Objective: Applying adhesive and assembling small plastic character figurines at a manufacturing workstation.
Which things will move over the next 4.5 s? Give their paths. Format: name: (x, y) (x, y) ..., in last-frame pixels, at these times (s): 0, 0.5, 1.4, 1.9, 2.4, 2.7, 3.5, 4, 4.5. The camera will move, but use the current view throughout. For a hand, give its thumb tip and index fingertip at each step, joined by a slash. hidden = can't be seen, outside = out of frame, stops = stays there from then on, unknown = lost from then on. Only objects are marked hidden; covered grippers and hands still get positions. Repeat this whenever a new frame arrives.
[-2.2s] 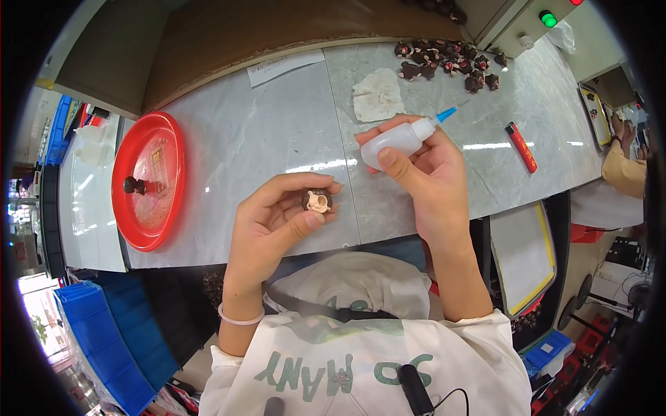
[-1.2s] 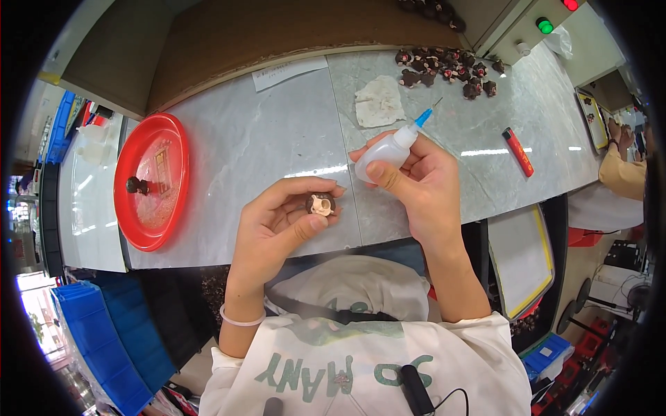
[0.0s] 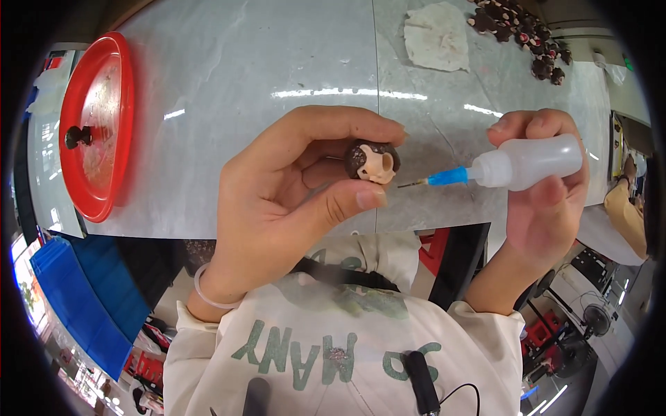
translucent glue bottle with blue needle tip: (526, 163) (515, 159) (527, 189) (532, 198) (436, 78) (426, 85) stops
brown-haired figurine head: (373, 162) (363, 163) (367, 170) (362, 159) (368, 162) (381, 164) (361, 176) (362, 199) (357, 203)
brown figurine body with red bib: (500, 32) (500, 32) (500, 32) (500, 32) (500, 32) (500, 32) (553, 137) (434, 196) (407, 195)
left hand: (398, 204)/(374, 124) (407, 221)/(373, 128) (407, 217)/(375, 131) (397, 210)/(364, 128) (368, 200)/(364, 135) (376, 198)/(375, 135) (385, 219)/(382, 139) (389, 249)/(373, 146) (386, 251)/(373, 166)
right hand: (549, 195)/(520, 117) (567, 187)/(521, 109) (583, 251)/(573, 128) (550, 251)/(572, 140) (439, 103)/(458, 60) (515, 50)/(519, 37) (554, 141)/(564, 115) (430, 228)/(466, 170) (389, 234)/(440, 192)

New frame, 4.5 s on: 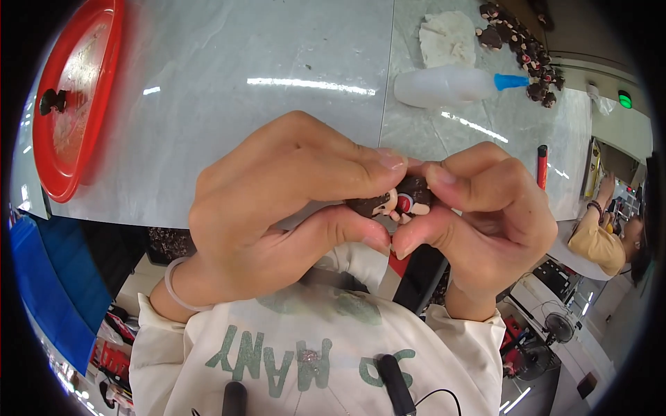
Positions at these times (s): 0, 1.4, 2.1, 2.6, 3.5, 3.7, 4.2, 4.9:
translucent glue bottle with blue needle tip: (447, 86) (447, 86) (447, 86) (447, 86) (447, 86) (447, 86) (447, 86) (486, 153)
brown-haired figurine head: (373, 202) (375, 172) (388, 171) (152, 106) (102, 50) stops
brown figurine body with red bib: (413, 198) (376, 214) (381, 207) (172, 124) (96, 72) stops
left hand: (384, 254)/(382, 163) (376, 245)/(386, 112) (393, 235)/(403, 140) (159, 160)/(125, 75) unknown
right hand: (387, 236)/(444, 197) (426, 216)/(419, 185) (451, 187)/(453, 173) (454, 193)/(453, 182) (433, 192)/(432, 181) (426, 198)/(428, 186) (424, 208)/(426, 195) (475, 178)/(481, 114)

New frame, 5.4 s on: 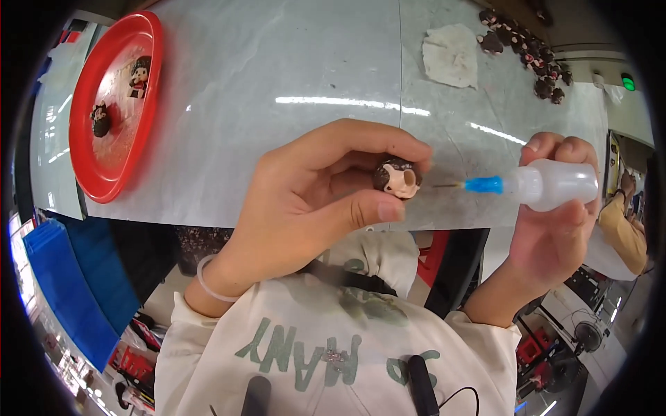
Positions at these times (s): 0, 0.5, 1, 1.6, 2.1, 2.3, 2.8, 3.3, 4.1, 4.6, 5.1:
translucent glue bottle with blue needle tip: (549, 184) (533, 187) (536, 197) (555, 171) (451, 93) stops
brown figurine body with red bib: (490, 43) (490, 43) (490, 43) (490, 43) (490, 43) (492, 50) (517, 182) (436, 200) (436, 177) (412, 199) (406, 207)
left hand: (421, 217)/(409, 143) (423, 215)/(402, 137) (425, 218)/(407, 145) (425, 206)/(405, 136) (402, 200)/(406, 136) (395, 201)/(402, 140) (412, 209)/(409, 150) (405, 252)/(396, 165) (417, 223)/(405, 145) (410, 215)/(414, 148) (420, 239)/(419, 146)
right hand: (570, 213)/(548, 137) (566, 208)/(542, 138) (545, 236)/(560, 148) (558, 228)/(566, 155) (516, 83)/(515, 51) (499, 64)/(490, 39) (515, 208)/(521, 154) (416, 250)/(465, 183) (435, 215)/(460, 163) (440, 194)/(450, 176) (437, 190)/(447, 188)

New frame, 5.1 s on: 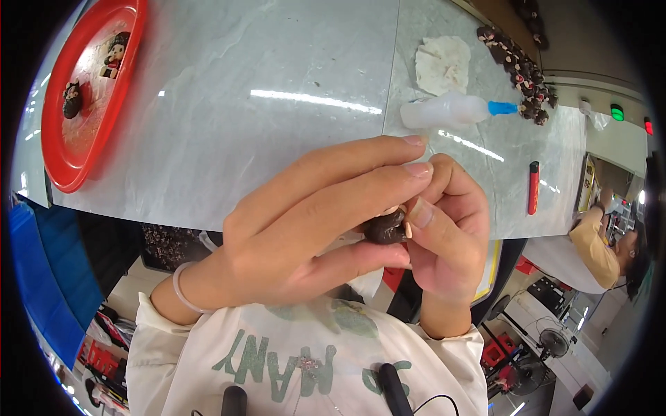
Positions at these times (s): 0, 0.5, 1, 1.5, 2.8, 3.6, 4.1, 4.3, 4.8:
translucent glue bottle with blue needle tip: (447, 110) (447, 110) (447, 110) (447, 110) (527, 209) (520, 227) (541, 226) (518, 152) (431, 102)
brown-haired figurine head: (385, 204) (93, 84) (78, 75) (66, 69) stops
brown figurine body with red bib: (387, 229) (96, 98) (81, 86) (70, 77) stops
left hand: (397, 260)/(410, 166) (95, 96)/(93, 56) unknown
right hand: (420, 211)/(430, 210) (459, 176)/(452, 180) (445, 176)/(444, 174) (486, 190)/(489, 184) (558, 237)/(529, 160) (529, 275)/(546, 182) (563, 248)/(563, 174) (511, 183)/(537, 138) (530, 91)/(537, 79)

